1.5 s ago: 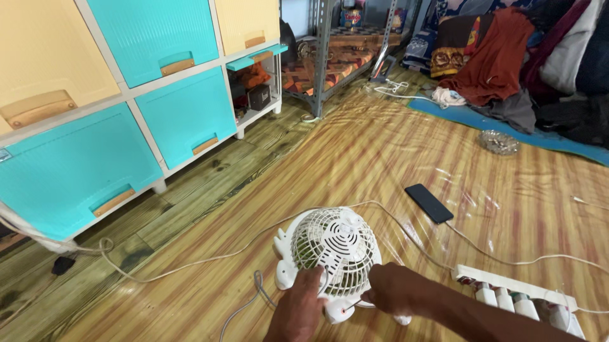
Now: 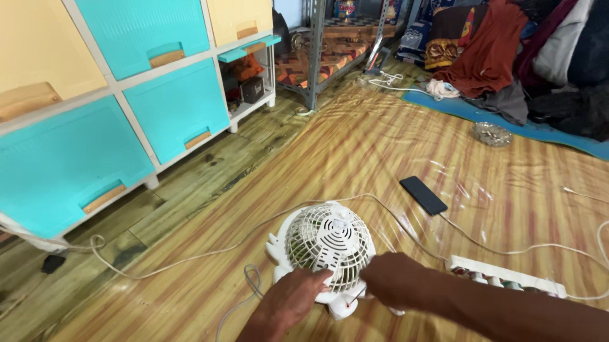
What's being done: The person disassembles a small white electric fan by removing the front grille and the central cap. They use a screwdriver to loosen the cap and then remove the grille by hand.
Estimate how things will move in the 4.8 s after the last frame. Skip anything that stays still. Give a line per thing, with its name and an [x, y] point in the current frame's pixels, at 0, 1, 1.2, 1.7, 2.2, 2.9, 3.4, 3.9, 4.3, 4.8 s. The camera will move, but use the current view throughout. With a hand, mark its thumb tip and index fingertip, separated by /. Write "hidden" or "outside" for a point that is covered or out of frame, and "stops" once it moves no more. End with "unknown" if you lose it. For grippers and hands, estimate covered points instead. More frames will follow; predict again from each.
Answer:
screwdriver: [362, 292] [376, 280] [377, 285] [373, 285] [376, 279] stops
left hand: [323, 285]/[331, 272] [337, 288]/[338, 274] [334, 288]/[337, 275] [338, 291]/[338, 276] stops
right hand: [371, 299]/[383, 292] [372, 278]/[378, 264] [379, 281]/[381, 265] [374, 281]/[372, 265] [379, 281]/[380, 261] [377, 282]/[376, 264] [379, 283]/[378, 262] [382, 283]/[379, 262] [383, 279]/[379, 265] [386, 269]/[384, 258]

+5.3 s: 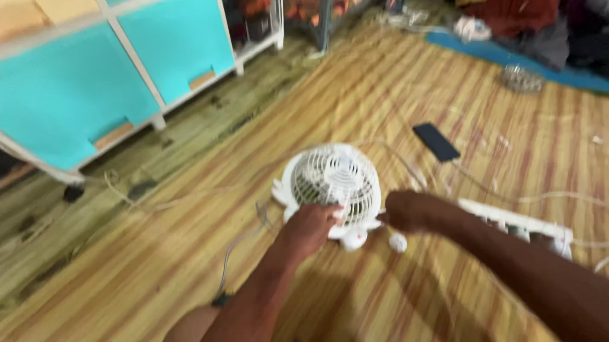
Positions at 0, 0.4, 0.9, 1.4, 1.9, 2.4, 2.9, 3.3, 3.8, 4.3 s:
small white electric fan: [331, 192] [322, 200] [326, 196] [322, 198] stops
screwdriver: [381, 218] [371, 229] [365, 231] [364, 234] [368, 232] [367, 235] [376, 228] [365, 228] [376, 222] [365, 229]
left hand: [339, 220]/[341, 210] [335, 226]/[337, 216] [337, 224]/[338, 213] [336, 226]/[337, 216] [338, 227]/[338, 217] [318, 229]/[326, 205] [311, 213]/[313, 192] [326, 230]/[334, 212] [332, 232]/[333, 216] [332, 231]/[338, 222]
right hand: [374, 218]/[387, 217] [381, 234]/[370, 217] [382, 235]/[382, 224] [380, 237]/[378, 226] [376, 236]/[385, 229] [376, 232]/[391, 233] [388, 230]/[393, 222] [375, 228]/[383, 220] [383, 222]/[392, 214] [380, 236]/[384, 228]

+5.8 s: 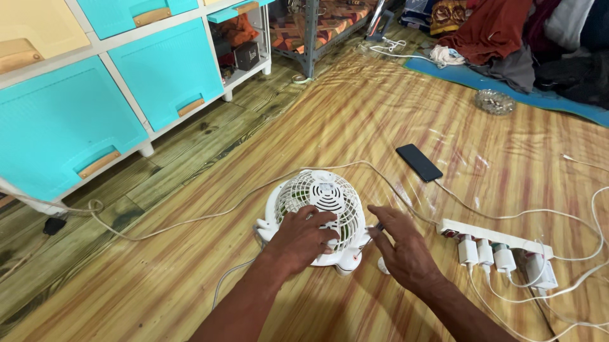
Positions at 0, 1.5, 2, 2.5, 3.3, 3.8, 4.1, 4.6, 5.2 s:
screwdriver: [372, 235] [375, 240] [371, 240] [373, 239] [375, 228] [377, 218] [374, 217] [375, 222] [375, 222]
left hand: [325, 252]/[335, 240] [331, 253]/[333, 243] [329, 252]/[334, 241] [331, 250]/[334, 241] [331, 244]/[334, 236] stops
right hand: [371, 232]/[372, 209] [385, 232]/[386, 219] [376, 234]/[376, 220] [380, 230]/[383, 214] [378, 221]/[378, 203] [377, 214]/[379, 195] [377, 212]/[376, 197] [378, 218]/[374, 202] [378, 218]/[374, 202]

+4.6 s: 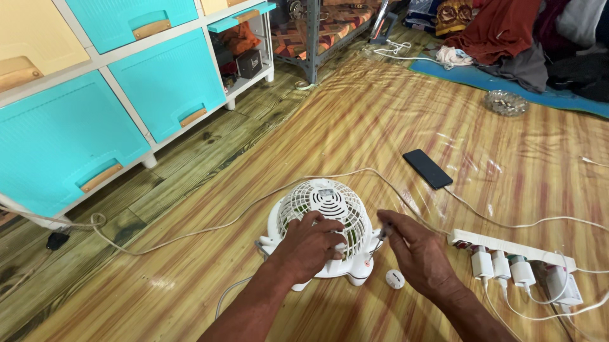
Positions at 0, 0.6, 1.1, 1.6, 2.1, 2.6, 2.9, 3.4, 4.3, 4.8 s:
screwdriver: [382, 235] [381, 234] [387, 242] [379, 253] [390, 245] [374, 251] [359, 263] [353, 271] [349, 274] [342, 281]
left hand: [337, 256]/[341, 246] [337, 256]/[341, 246] [342, 263]/[345, 252] [332, 264]/[341, 251] [313, 252]/[314, 216] [334, 254]/[322, 219] [337, 255]/[326, 220] [338, 256]/[325, 220] [320, 267]/[325, 223] [317, 261]/[316, 227]
right hand: [384, 231]/[380, 214] [385, 230]/[380, 214] [391, 235]/[385, 216] [375, 240]/[394, 243] [398, 244]/[390, 233] [368, 237]/[384, 241] [357, 246]/[375, 250] [350, 265]/[367, 261] [378, 276]/[379, 272] [361, 282]/[371, 274]

